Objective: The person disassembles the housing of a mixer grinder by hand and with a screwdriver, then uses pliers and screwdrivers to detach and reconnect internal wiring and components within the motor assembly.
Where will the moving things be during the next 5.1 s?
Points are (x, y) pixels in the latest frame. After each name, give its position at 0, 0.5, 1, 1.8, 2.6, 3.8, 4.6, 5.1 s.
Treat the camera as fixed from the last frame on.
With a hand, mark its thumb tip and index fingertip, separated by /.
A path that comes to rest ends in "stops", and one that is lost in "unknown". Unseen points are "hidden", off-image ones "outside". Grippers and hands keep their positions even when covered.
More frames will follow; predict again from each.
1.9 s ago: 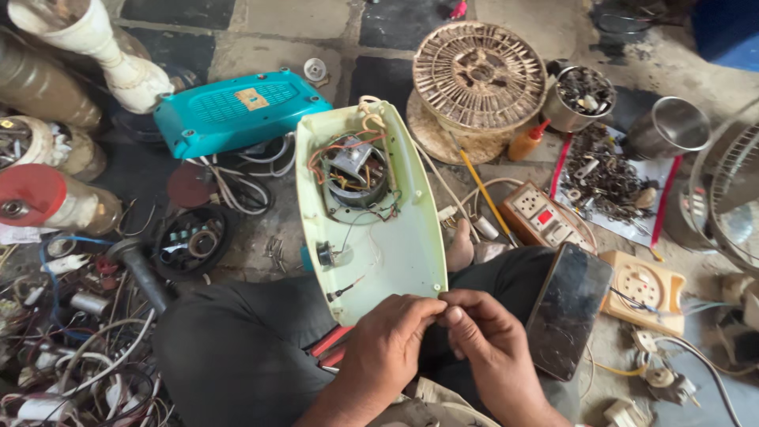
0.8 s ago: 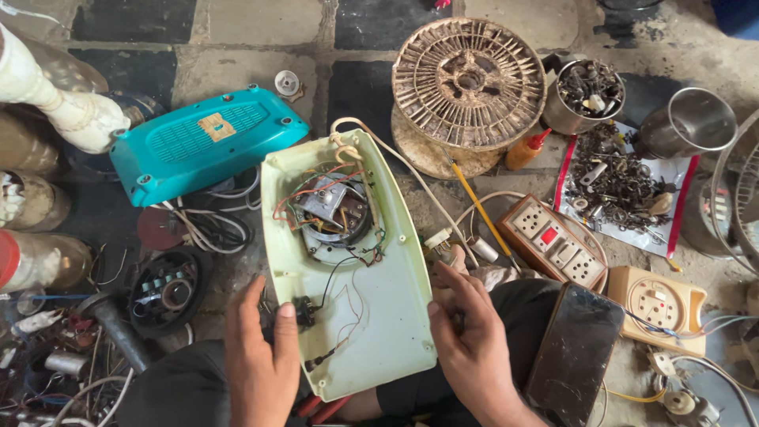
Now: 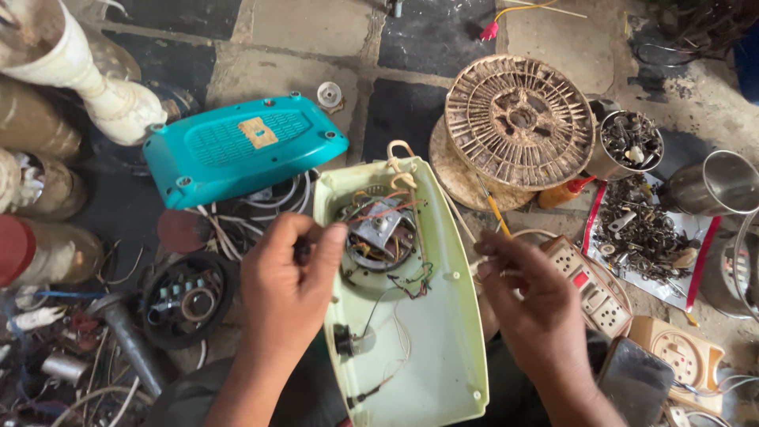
pale green mixer grinder housing with motor: (401, 291) (401, 291) (401, 291) (401, 291) (401, 291) (401, 291) (401, 291) (403, 275)
red-handled pliers: outside outside outside outside outside outside outside (647, 206)
small silver screw: hidden hidden hidden hidden outside (376, 413) (458, 371) (494, 232)
left hand: (333, 226)/(323, 236) (282, 183)/(282, 185) (278, 182)/(279, 181) (293, 244)/(295, 243) outside outside/(375, 416) (445, 379)/(447, 372) (390, 171)/(413, 147)
right hand: (484, 272)/(483, 240) (464, 261)/(464, 248) (441, 177)/(436, 165) (516, 245)/(516, 257) outside outside outside (756, 214)/outside

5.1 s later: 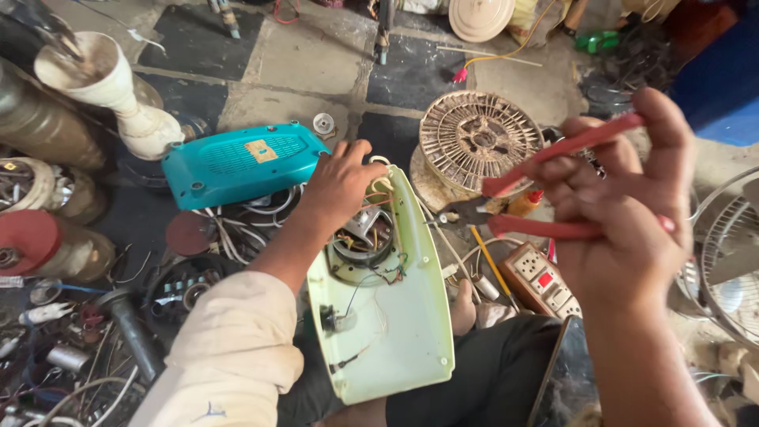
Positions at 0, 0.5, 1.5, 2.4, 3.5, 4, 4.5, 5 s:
pale green mixer grinder housing with motor: (379, 282) (378, 293) (375, 291) (377, 283) (359, 281) (360, 291) (361, 290) (354, 292)
red-handled pliers: (534, 196) (459, 173) (404, 158) (405, 179) hidden (438, 179) stops
yellow screwdriver: (490, 261) (490, 261) (490, 261) (490, 261) (490, 261) (473, 263) (493, 226) (584, 119)
small silver screw: (434, 221) (408, 205) hidden hidden hidden hidden hidden hidden
left hand: (366, 190)/(385, 170) (377, 189)/(380, 185) (366, 197)/(384, 178) (363, 185)/(372, 177) (267, 219)/(303, 226) (282, 224)/(310, 236) (254, 214)/(278, 214) (259, 210)/(287, 206)
right hand: (599, 197)/(643, 106) (475, 174)/(493, 102) (416, 180)/(397, 121) (410, 199)/(388, 134) (424, 249)/(413, 218) (478, 283)/(490, 277) (518, 251)/(504, 232) (582, 144)/(568, 139)

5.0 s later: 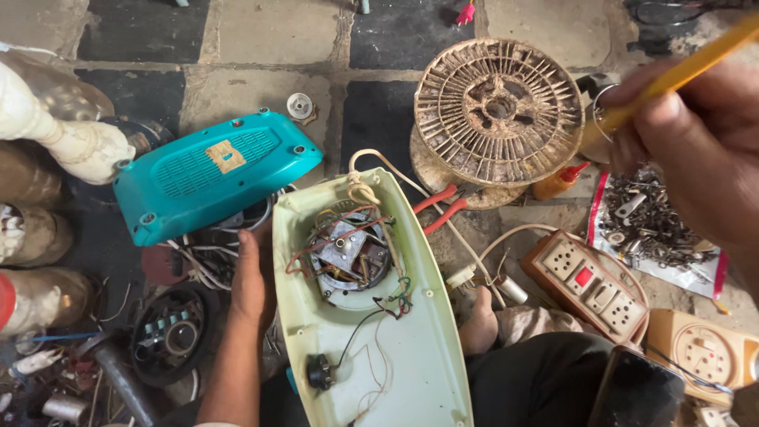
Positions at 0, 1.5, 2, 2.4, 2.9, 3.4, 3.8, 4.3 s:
left hand: (242, 233)/(280, 215) (271, 241)/(303, 235) stops
right hand: (670, 117)/(644, 107) (383, 172)/(384, 155) (396, 168)/(388, 155) (393, 169)/(387, 154) (392, 178)/(391, 162) (396, 166)/(394, 152) stops

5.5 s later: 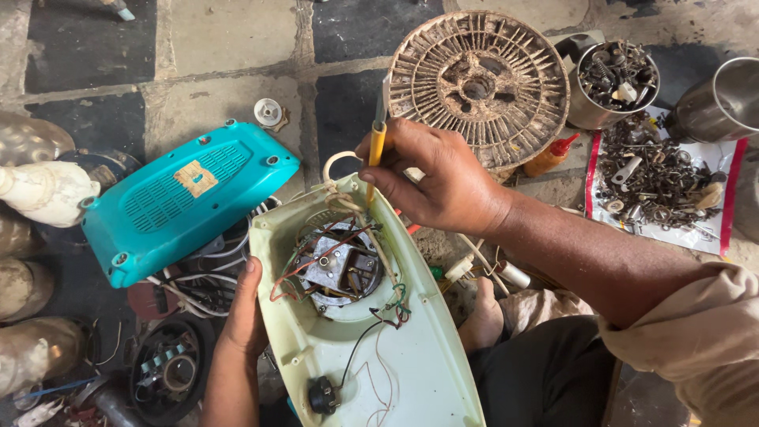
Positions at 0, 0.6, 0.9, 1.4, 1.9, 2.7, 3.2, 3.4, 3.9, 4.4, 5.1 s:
pale green mixer grinder housing with motor: (358, 310) (359, 309) (358, 309) (358, 309) (359, 310) (364, 308) (370, 306) (369, 305) (370, 314) (374, 312) (386, 308)
yellow screwdriver: (377, 145) (377, 147) (386, 149) (389, 147) (362, 158) (348, 176) (361, 167) (348, 166) (347, 164) (363, 153) (360, 157)
left hand: (251, 259)/(287, 245) (251, 260)/(289, 246) (251, 260)/(287, 246) (251, 261)/(286, 246) (253, 258)/(289, 245) (256, 255)/(295, 243) (261, 253)/(296, 245) (260, 250)/(296, 242) (260, 252)/(297, 244) (269, 247)/(300, 237) (282, 242)/(312, 239)
right hand: (367, 176)/(367, 155) (368, 177)/(368, 157) (373, 178)/(372, 157) (375, 178)/(374, 157) (343, 194)/(351, 177) (342, 210)/(341, 194) (338, 200)/(339, 190) (336, 201)/(319, 160) (335, 198)/(322, 164) (346, 187)/(366, 169) (341, 189)/(347, 164)

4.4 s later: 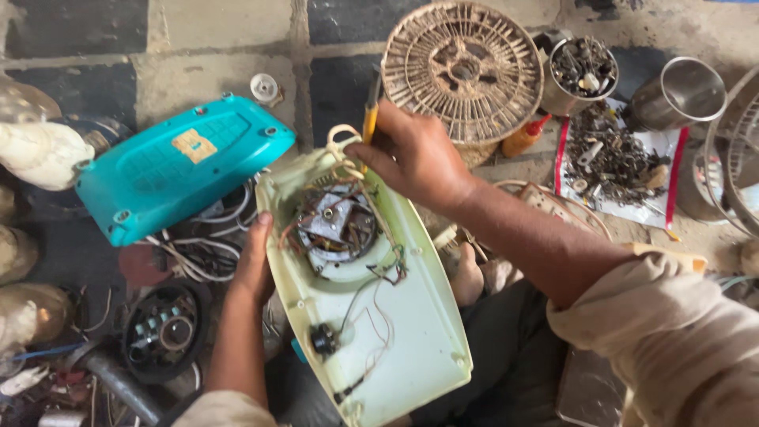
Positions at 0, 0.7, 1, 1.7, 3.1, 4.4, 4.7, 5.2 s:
pale green mixer grinder housing with motor: (361, 282) (373, 278) (381, 268) (384, 272) (376, 284) stops
yellow screwdriver: (371, 119) (370, 120) (386, 112) (381, 110) (440, 103) (431, 105) stops
left hand: (262, 215)/(289, 211) (275, 210)/(300, 213) (280, 206)/(303, 191) (284, 206)/(307, 190) (363, 237)/(338, 189) (333, 226)/(323, 205) (312, 213)/(291, 188) (360, 256)/(344, 191)
right hand: (354, 149)/(372, 134) (350, 150)/(357, 126) (369, 138)/(373, 128) (370, 136)/(358, 124) (405, 135)/(403, 126) (396, 147)/(393, 139) stops

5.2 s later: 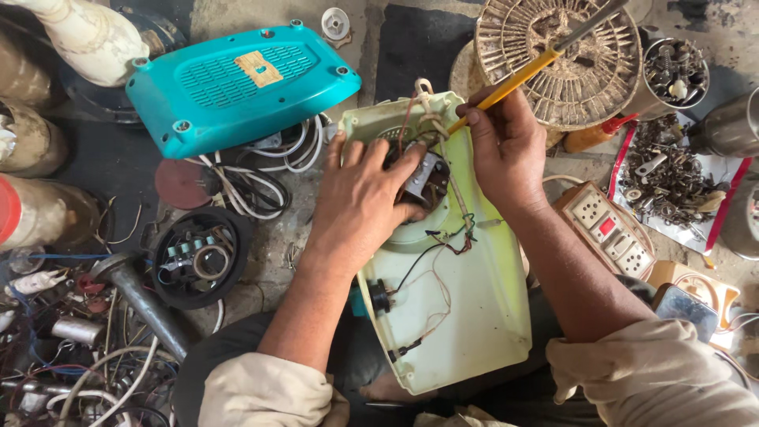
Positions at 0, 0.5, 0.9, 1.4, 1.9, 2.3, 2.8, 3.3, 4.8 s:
yellow screwdriver: (528, 74) (521, 75) (514, 72) (501, 59) (498, 57) (508, 58) (501, 70) (498, 74) (500, 64)
left hand: (418, 216)/(420, 146) (416, 206)/(420, 161) (429, 206)/(417, 152) (410, 163)/(406, 141) (414, 171)/(408, 147) (349, 125)/(353, 110) (316, 123)/(323, 115) (317, 131)/(341, 129) (336, 132)/(345, 135)
right hand: (473, 113)/(477, 101) (469, 111)/(471, 101) (506, 56)/(502, 59) (481, 61)/(504, 61) (478, 68)/(481, 50) (480, 67)/(484, 50) (473, 83)/(480, 66) (467, 91)/(476, 75) (473, 90)/(472, 71)

